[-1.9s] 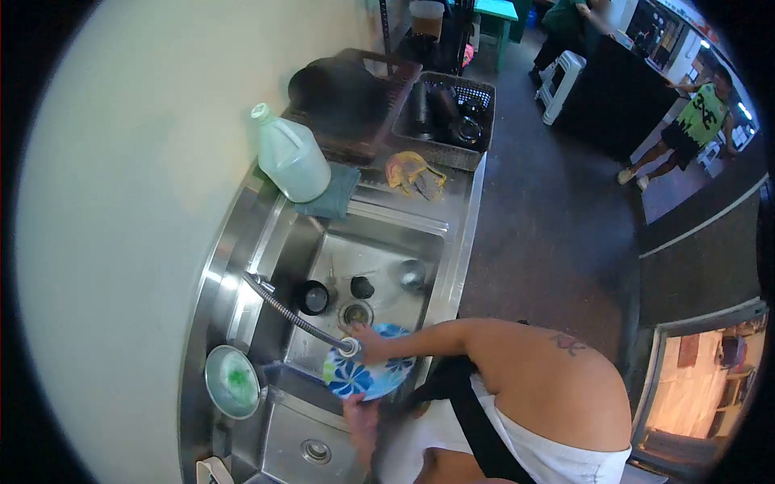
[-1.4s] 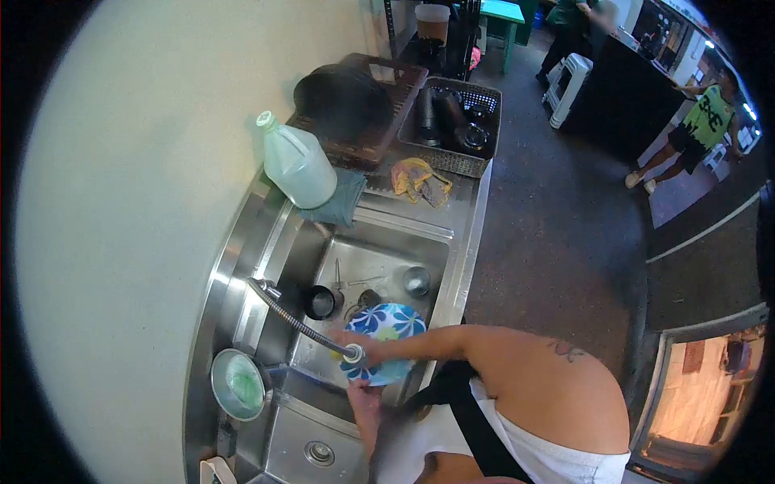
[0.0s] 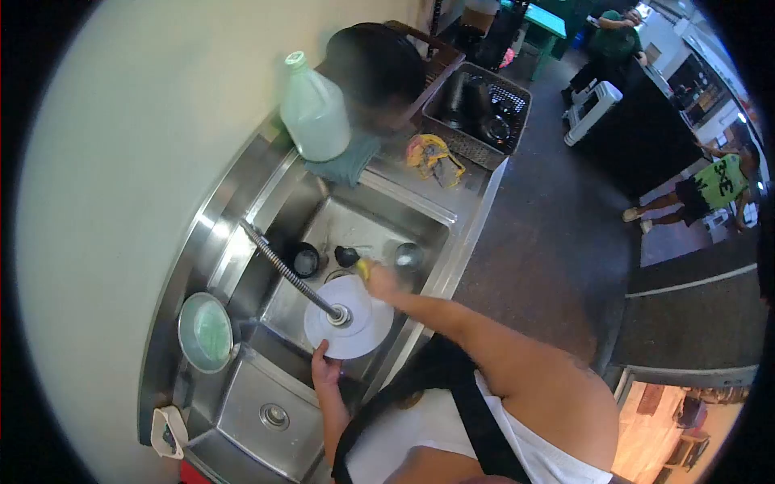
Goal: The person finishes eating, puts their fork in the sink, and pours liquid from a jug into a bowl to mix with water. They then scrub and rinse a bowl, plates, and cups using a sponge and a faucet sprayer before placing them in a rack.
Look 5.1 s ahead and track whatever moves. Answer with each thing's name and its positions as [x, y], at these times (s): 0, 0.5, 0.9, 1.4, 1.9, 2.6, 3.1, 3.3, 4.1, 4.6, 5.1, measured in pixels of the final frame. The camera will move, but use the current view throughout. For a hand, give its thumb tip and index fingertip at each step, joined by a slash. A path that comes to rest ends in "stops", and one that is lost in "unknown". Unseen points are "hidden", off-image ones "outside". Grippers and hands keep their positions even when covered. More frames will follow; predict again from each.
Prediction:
blue floral plate with white underside: [349, 317] [354, 315] [332, 299] [354, 299] [369, 299] [349, 317] [341, 317] [355, 296] [346, 315] [330, 340] [340, 311]
yellow sponge: [362, 269] [317, 309] [340, 306] [364, 254] [345, 242] [331, 277] [320, 304] [316, 315] [340, 344] [368, 316] [364, 257]
left hand: [325, 338]/[325, 329] [325, 342]/[323, 325] [314, 322]/[320, 312] [338, 324]/[343, 315] [390, 314]/[366, 284] [317, 329]/[334, 320] [304, 333]/[320, 319] [313, 318]/[330, 309] [301, 331]/[315, 318] [281, 343]/[287, 334] [305, 327]/[304, 319]
right hand: [356, 281]/[366, 266] [328, 313]/[312, 303] [345, 327]/[338, 301] [360, 268]/[364, 256] [351, 255]/[356, 250] [356, 298]/[346, 276] [350, 294]/[338, 272] [330, 326]/[316, 309] [352, 348]/[328, 340] [348, 331]/[348, 321] [358, 261]/[366, 247]

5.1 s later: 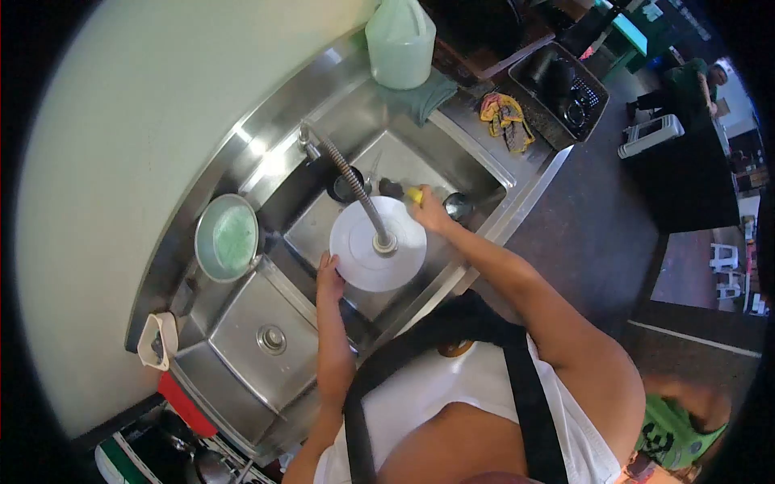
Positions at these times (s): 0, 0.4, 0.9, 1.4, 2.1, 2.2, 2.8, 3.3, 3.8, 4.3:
blue floral plate with white underside: [378, 243] [384, 237] [381, 234] [367, 239] [408, 211] [415, 199] [505, 194] [393, 248] [369, 245] [374, 250]
yellow sponge: [414, 195] [481, 141] [491, 145] stops
left hand: [336, 252]/[336, 244] [346, 254]/[345, 244] [346, 253]/[346, 243] [330, 260]/[327, 251] [370, 231]/[379, 227] [367, 232]/[377, 229] [381, 238]/[394, 233] [349, 266]/[360, 255] [337, 265]/[341, 257] [336, 258]/[349, 251]
right hand: [411, 196]/[421, 185] [478, 152]/[492, 132] [367, 225]/[379, 191] [401, 204]/[416, 184] [432, 176]/[433, 174] [439, 166]/[441, 159] [460, 230]/[456, 219] [431, 287]/[414, 273] [370, 275]/[353, 252] [385, 231]/[370, 207]

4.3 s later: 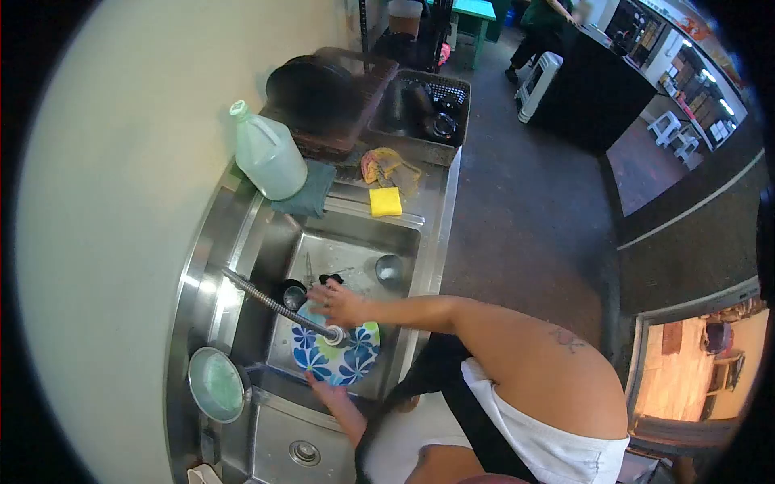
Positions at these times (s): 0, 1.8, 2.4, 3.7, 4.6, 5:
blue floral plate with white underside: [335, 342] [344, 66] hidden hidden [351, 83] [351, 83]
yellow sponge: [385, 202] [385, 202] [378, 203] [357, 346] [334, 315] hidden
black bowl: hidden [368, 338] [327, 334] [343, 347] [336, 340] [349, 336]
left hand: [308, 365]/[317, 353] [352, 336]/[349, 337] [331, 334]/[312, 333] [323, 337]/[323, 331] [331, 326]/[333, 320] [351, 328]/[344, 317]
right hand: [335, 324]/[311, 311] [348, 55]/[345, 64] [384, 211]/[361, 201] [356, 341]/[342, 344] [340, 314]/[337, 304] [340, 328]/[339, 323]

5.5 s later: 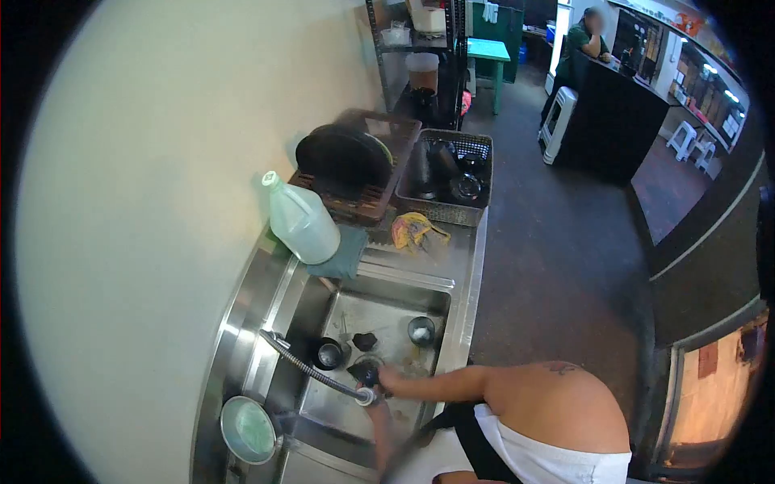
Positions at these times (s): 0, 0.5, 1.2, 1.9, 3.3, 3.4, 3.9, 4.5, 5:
black bowl: [368, 374] [375, 384] [377, 389] [381, 394] [377, 411] [377, 412] [364, 389] [411, 221] [422, 190]
small black bowl: [327, 353] [327, 353] [327, 353] [327, 353] [327, 353] [328, 350] [361, 398] [384, 388] [383, 397]
left hand: [378, 381]/[365, 375] [356, 393]/[360, 382] [359, 390]/[377, 379] [363, 391]/[376, 378] [338, 368]/[329, 358] [339, 368]/[332, 356] [350, 385]/[352, 380] [365, 385]/[364, 385] [365, 395]/[369, 393]
right hand: [376, 376]/[381, 374] [379, 359]/[382, 365] [381, 395]/[377, 389] [399, 347]/[393, 336] [385, 406]/[377, 404] [384, 404]/[374, 399] [369, 395]/[367, 378] [418, 239]/[399, 212] [420, 193]/[403, 190]

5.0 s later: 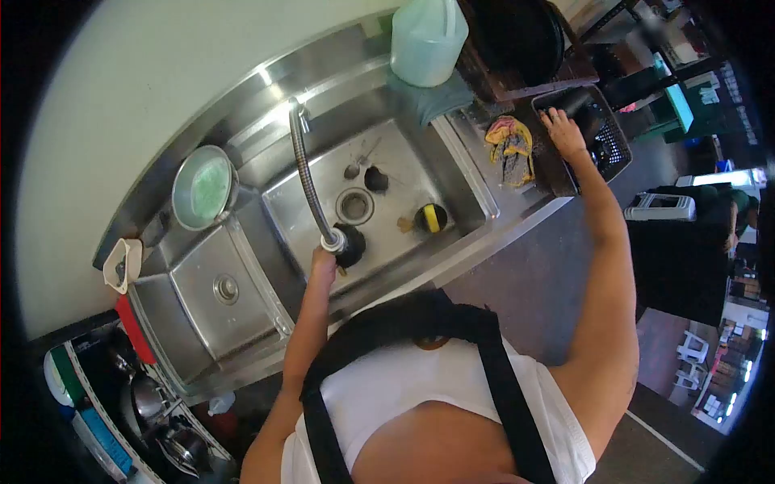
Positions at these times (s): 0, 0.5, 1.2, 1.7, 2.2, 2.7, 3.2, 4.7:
yellow sponge: [431, 218] [426, 214] [432, 202] [176, 202] [158, 180] [375, 221] [360, 232] hidden
small black bowl: [346, 246] [346, 244] [334, 247] [333, 248] [345, 251] [375, 239] [377, 226] [347, 232]
left hand: [335, 232]/[339, 231] [337, 239]/[339, 231] [330, 244]/[332, 236] [332, 242]/[335, 237] [339, 243]/[343, 236] [368, 234]/[369, 222] [372, 235]/[377, 219] [330, 224]/[353, 219]
right hand: [554, 126]/[544, 107] [415, 216]/[429, 209] [419, 204]/[427, 197] [183, 202]/[176, 194] [166, 186]/[168, 171] [369, 224]/[376, 216] [354, 230]/[356, 216] [342, 237]/[340, 231]

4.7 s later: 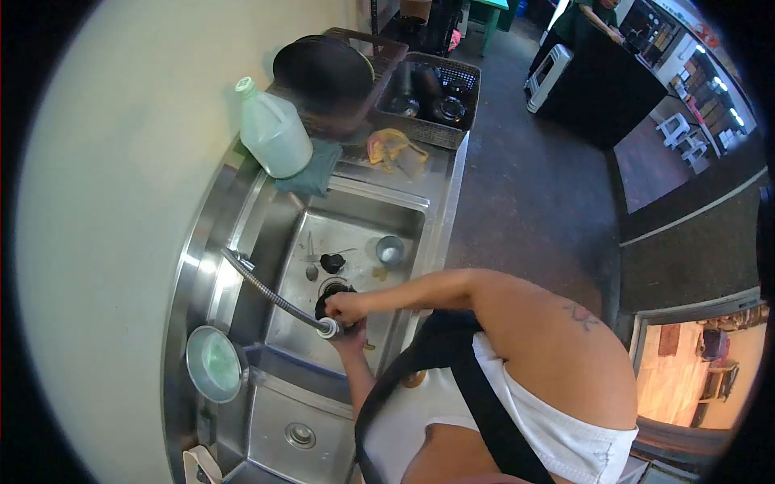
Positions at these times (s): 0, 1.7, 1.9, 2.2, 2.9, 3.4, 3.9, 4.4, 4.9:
small black bowl: [338, 309] [340, 321] [334, 311] [336, 319] [338, 323] [333, 324] [334, 324] [346, 327] [340, 322]
left hand: [321, 313]/[335, 298] [318, 321]/[334, 304] [314, 318]/[325, 305] [312, 320]/[327, 309] [326, 329]/[328, 319] [314, 327]/[325, 312] [307, 325]/[328, 309] [317, 328]/[335, 314] [333, 329]/[325, 319]
right hand: [338, 316]/[334, 314] [341, 314]/[336, 311] [338, 333]/[331, 327] [324, 312]/[325, 314] [319, 304]/[321, 305] [342, 339]/[332, 332] [356, 331]/[342, 327] [346, 311]/[343, 319] [347, 317]/[339, 306]

